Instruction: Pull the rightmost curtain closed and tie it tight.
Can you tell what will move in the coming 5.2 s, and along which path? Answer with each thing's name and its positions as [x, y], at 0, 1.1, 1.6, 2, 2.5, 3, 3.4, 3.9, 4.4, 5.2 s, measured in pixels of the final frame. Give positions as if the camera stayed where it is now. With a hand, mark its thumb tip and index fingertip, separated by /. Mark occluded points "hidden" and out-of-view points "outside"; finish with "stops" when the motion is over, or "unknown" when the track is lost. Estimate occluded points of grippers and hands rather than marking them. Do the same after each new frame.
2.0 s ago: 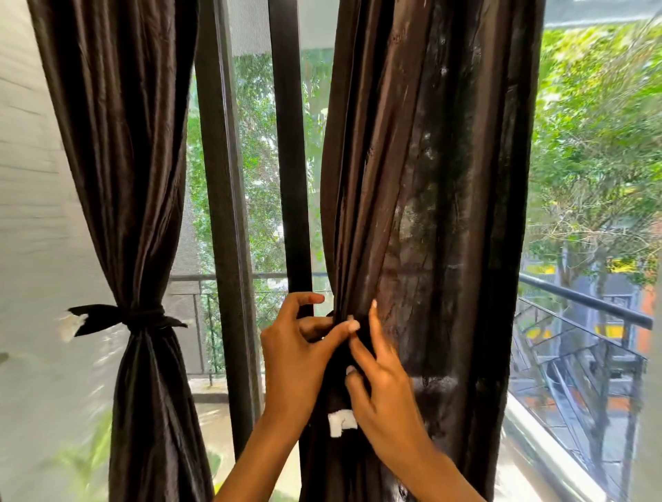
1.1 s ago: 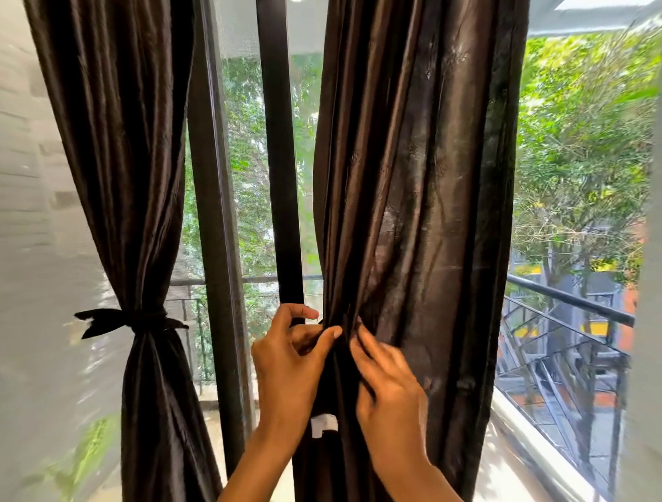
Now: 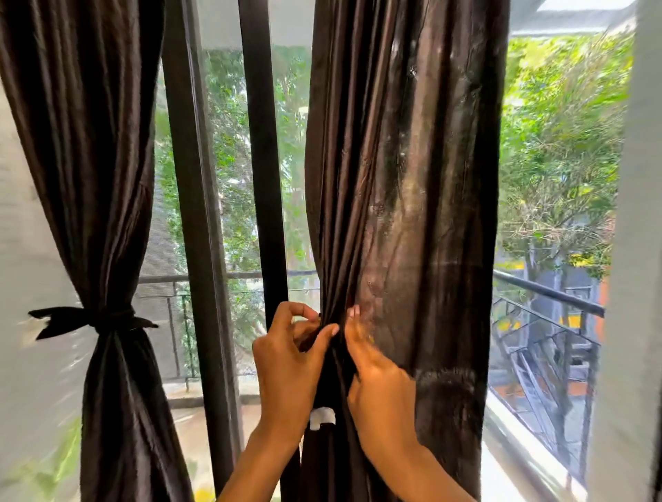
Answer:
dark brown curtain: [401, 248] [420, 238] [379, 239] [367, 238] [364, 238] [405, 245] [385, 227] [401, 241] [396, 249] [376, 242]
left hand: [338, 326]/[318, 318] [349, 332]/[327, 330] [329, 326]/[303, 324] [320, 324]/[295, 329] [321, 324]/[294, 328] [365, 327]/[335, 333] [354, 333]/[324, 333] [374, 335]/[350, 344] [390, 336]/[356, 339] [397, 324]/[362, 332]
right hand: [359, 387]/[345, 313] [382, 402]/[353, 325] [383, 272]/[442, 240] [361, 300]/[403, 248] [364, 293]/[376, 277] [370, 394]/[351, 329] [377, 226]/[420, 202] [409, 352]/[403, 287] [404, 400]/[376, 345] [393, 370]/[369, 332]

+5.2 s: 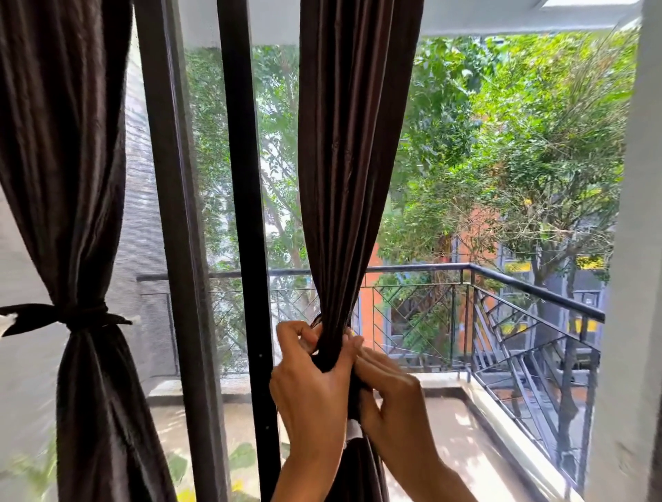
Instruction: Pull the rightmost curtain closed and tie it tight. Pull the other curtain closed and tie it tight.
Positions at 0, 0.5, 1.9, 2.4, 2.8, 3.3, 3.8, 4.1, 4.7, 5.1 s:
dark brown curtain: [341, 243] [340, 257] [354, 261] [347, 248] [334, 248] [377, 249] [367, 248] [382, 245] outside outside
dark fabric curtain tieback: [354, 419] [404, 347] [399, 320] [391, 318] [384, 314] [397, 320] [379, 312] [393, 313] [417, 305] hidden
left hand: [359, 330]/[318, 339] [343, 334]/[314, 319] [369, 337]/[361, 326] [382, 331]/[383, 320] [377, 326]/[375, 319] [367, 305]/[360, 307] [331, 296]/[325, 308] [347, 304]/[342, 306] [601, 318]/[610, 275] outside
right hand: [358, 378]/[333, 338] [381, 341]/[386, 318] [405, 304]/[404, 296] [386, 325]/[382, 301] [378, 316]/[380, 300] [405, 328]/[411, 316] [424, 320]/[416, 328] [435, 321]/[428, 317] [626, 315]/[638, 271] outside

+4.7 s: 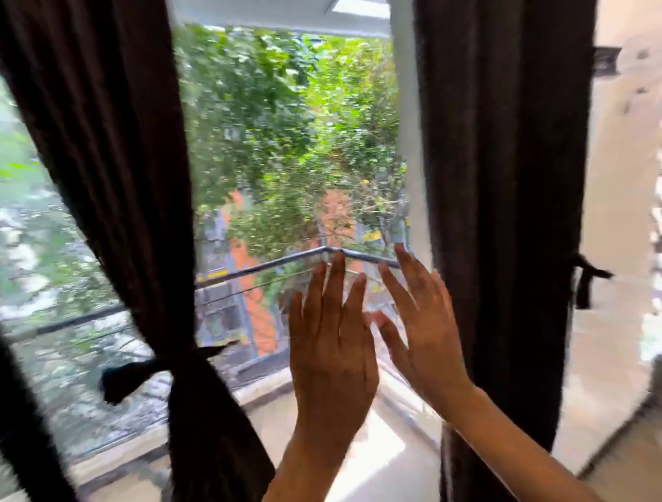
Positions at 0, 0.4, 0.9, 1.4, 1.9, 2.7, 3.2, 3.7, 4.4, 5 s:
dark brown curtain: [507, 238] [507, 238] [507, 238] outside outside outside outside outside outside outside
left hand: [357, 313]/[355, 272] [548, 232]/[528, 205] outside outside outside outside outside outside outside outside
right hand: [378, 302]/[383, 259] [645, 222]/[643, 187] outside outside outside outside outside outside outside outside

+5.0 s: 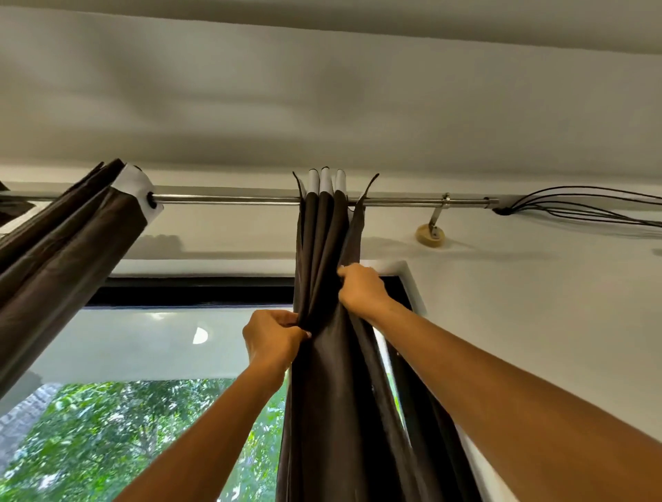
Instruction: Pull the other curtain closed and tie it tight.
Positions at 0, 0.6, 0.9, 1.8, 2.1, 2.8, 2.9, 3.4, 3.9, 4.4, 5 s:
dark brown curtain: [341, 352] [320, 352] [310, 343] hidden hidden hidden hidden hidden hidden hidden hidden
left hand: [307, 330]/[301, 315] [290, 340]/[290, 375] [274, 476]/[287, 482] unknown
right hand: [347, 285]/[339, 275] [331, 345]/[336, 302] [309, 401]/[333, 374] unknown

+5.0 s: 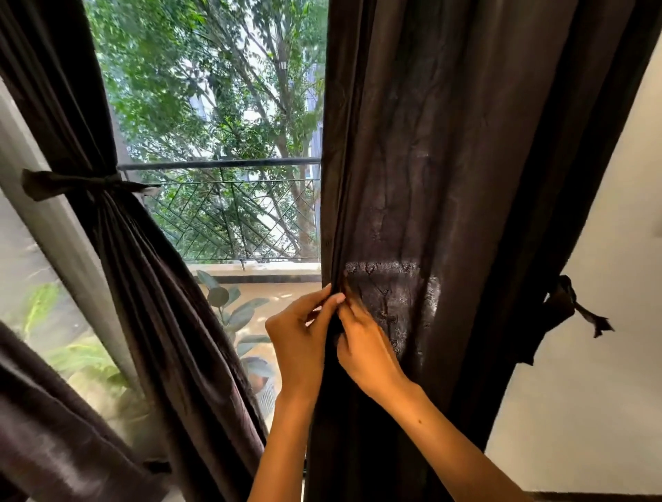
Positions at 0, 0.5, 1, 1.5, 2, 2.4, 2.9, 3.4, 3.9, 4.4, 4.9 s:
dark brown curtain: [450, 228] [454, 221] [439, 223] [427, 219] [432, 217] [447, 215] [467, 199] [444, 155] [441, 139] [452, 177] [437, 167]
left hand: [334, 296]/[332, 287] [314, 288]/[320, 278] [340, 300]/[335, 289] [322, 283]/[323, 278] [343, 297]/[339, 286] [323, 291]/[326, 286] [357, 299]/[361, 285] [359, 283]/[366, 283] [369, 290]/[370, 284] [402, 308]/[401, 300] [373, 288]/[373, 283]
right hand: [340, 329]/[331, 287] [341, 289]/[357, 268] [346, 333]/[338, 289] [360, 275]/[383, 243] [355, 331]/[339, 285] [377, 235]/[461, 212] [379, 320]/[375, 273] [450, 131]/[539, 75] [425, 196]/[422, 135] [413, 332]/[385, 297] [433, 132]/[462, 113]

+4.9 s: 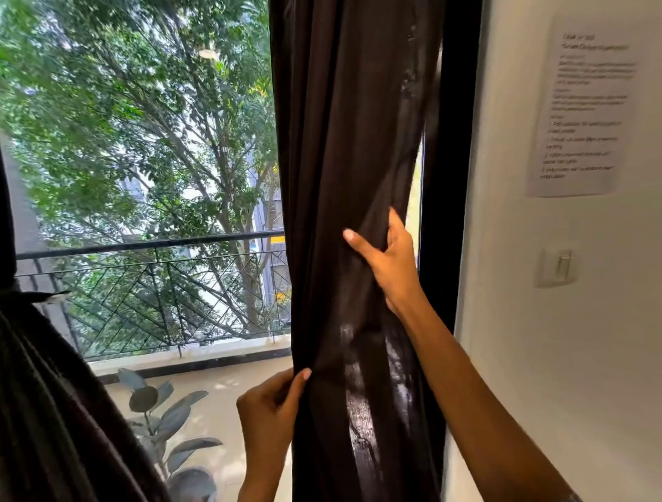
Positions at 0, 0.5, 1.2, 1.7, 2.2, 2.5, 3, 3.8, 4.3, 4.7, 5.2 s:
dark brown curtain: [352, 254] [384, 266] [370, 254] [335, 240] [348, 294] [350, 293] [373, 293] [384, 275] [416, 280] [403, 291] [399, 295]
dark fabric curtain tieback: [431, 364] [431, 364] [431, 364] [431, 364] [431, 364] [431, 364] [491, 383] [467, 349] [507, 370] [477, 350] [465, 364]
left hand: [309, 374]/[308, 368] [336, 385]/[340, 374] [330, 379]/[334, 379] [329, 385]/[330, 381] [344, 403]/[353, 396] [342, 396]/[346, 394] [368, 397]/[375, 386] [421, 394]/[387, 392] [383, 387]/[381, 361] [406, 395]/[399, 395] [442, 401]/[435, 378]
right hand: [342, 228]/[366, 209] [365, 411]/[348, 363] [369, 188]/[440, 160] [372, 314]/[367, 268] [362, 424]/[351, 380] [369, 432]/[362, 396] [411, 366]/[409, 350] [397, 380]/[393, 369] [445, 376]/[425, 366] [422, 350]/[425, 365] [414, 353]/[418, 377]

